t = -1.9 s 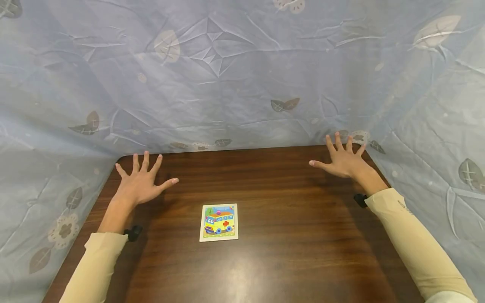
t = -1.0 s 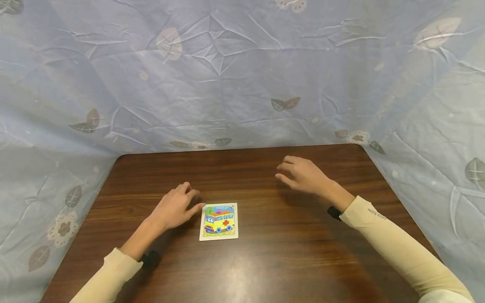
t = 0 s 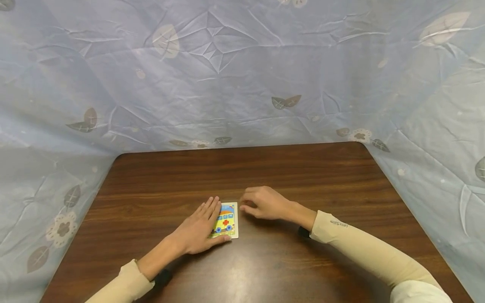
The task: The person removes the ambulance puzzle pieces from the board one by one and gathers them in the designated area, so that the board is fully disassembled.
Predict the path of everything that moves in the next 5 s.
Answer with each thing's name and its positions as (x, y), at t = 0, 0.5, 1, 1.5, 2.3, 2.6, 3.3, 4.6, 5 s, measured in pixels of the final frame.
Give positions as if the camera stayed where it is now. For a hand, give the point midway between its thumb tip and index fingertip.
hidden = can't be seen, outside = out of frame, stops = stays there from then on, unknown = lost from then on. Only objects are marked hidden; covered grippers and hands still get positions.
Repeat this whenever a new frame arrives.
blue and orange corner puzzle piece: (230, 210) (230, 210) (229, 210) (229, 210) (229, 210) (229, 209) (232, 204) (315, 187) (320, 187)
right hand: (240, 207) (231, 212) (228, 213) (229, 213) (230, 211) (231, 208) (234, 202) (318, 183) (322, 184)

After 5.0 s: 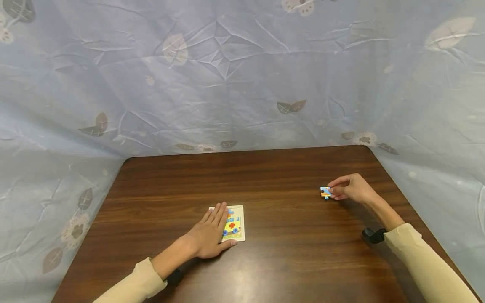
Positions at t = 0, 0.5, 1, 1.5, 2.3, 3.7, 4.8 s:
right hand: (328, 188) (327, 194) (326, 194) (325, 187) (258, 194) (226, 216) (228, 213)

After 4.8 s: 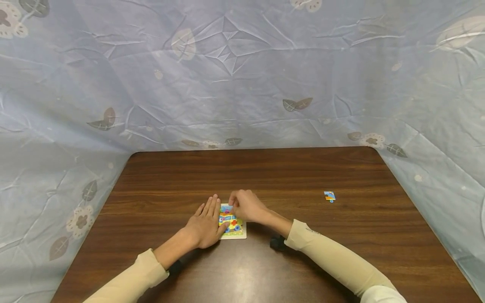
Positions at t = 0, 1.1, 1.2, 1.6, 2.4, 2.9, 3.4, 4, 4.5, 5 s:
blue edge puzzle piece with red siren: (228, 209) (257, 194) (263, 193) (285, 191) (313, 193) stops
right hand: (232, 208) (260, 191) (266, 190) (289, 188) (316, 189) (318, 192) (316, 192) (316, 191) (312, 184) (280, 177)

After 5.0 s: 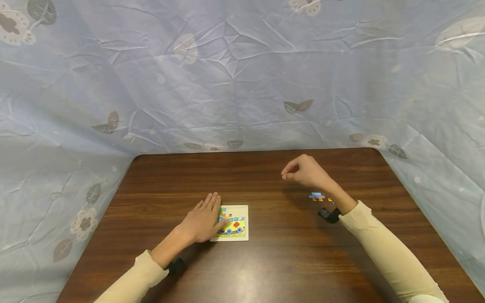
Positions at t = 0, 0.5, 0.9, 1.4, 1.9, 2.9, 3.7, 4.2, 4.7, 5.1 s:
green corner puzzle piece: (223, 211) (223, 211) (223, 211) (223, 211) (220, 210) (223, 208) (254, 185) (276, 184) (294, 187) (300, 192)
right hand: (281, 178) (246, 198) (227, 210) (224, 216) (225, 217) (225, 204) (256, 181) (277, 181) (295, 184) (300, 188)

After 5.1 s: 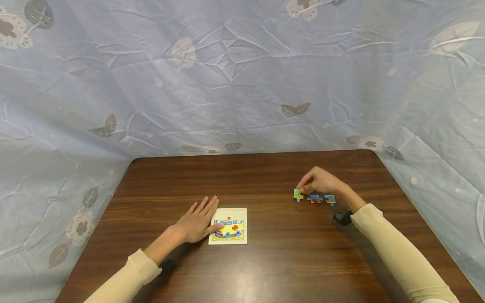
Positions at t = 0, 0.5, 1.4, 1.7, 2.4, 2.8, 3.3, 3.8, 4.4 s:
right hand: (298, 190) (296, 194) (296, 194) (295, 194) (266, 200) (245, 217) (237, 227) stops

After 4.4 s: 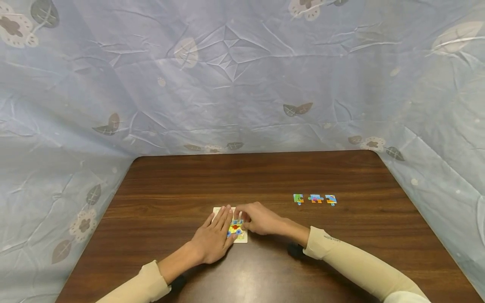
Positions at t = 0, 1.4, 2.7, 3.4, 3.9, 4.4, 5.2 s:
yellow puzzle piece with red cross: (237, 226) (305, 198) (337, 213) stops
right hand: (238, 223) (307, 194) (340, 210) (340, 211) (338, 203) (303, 189) (238, 215)

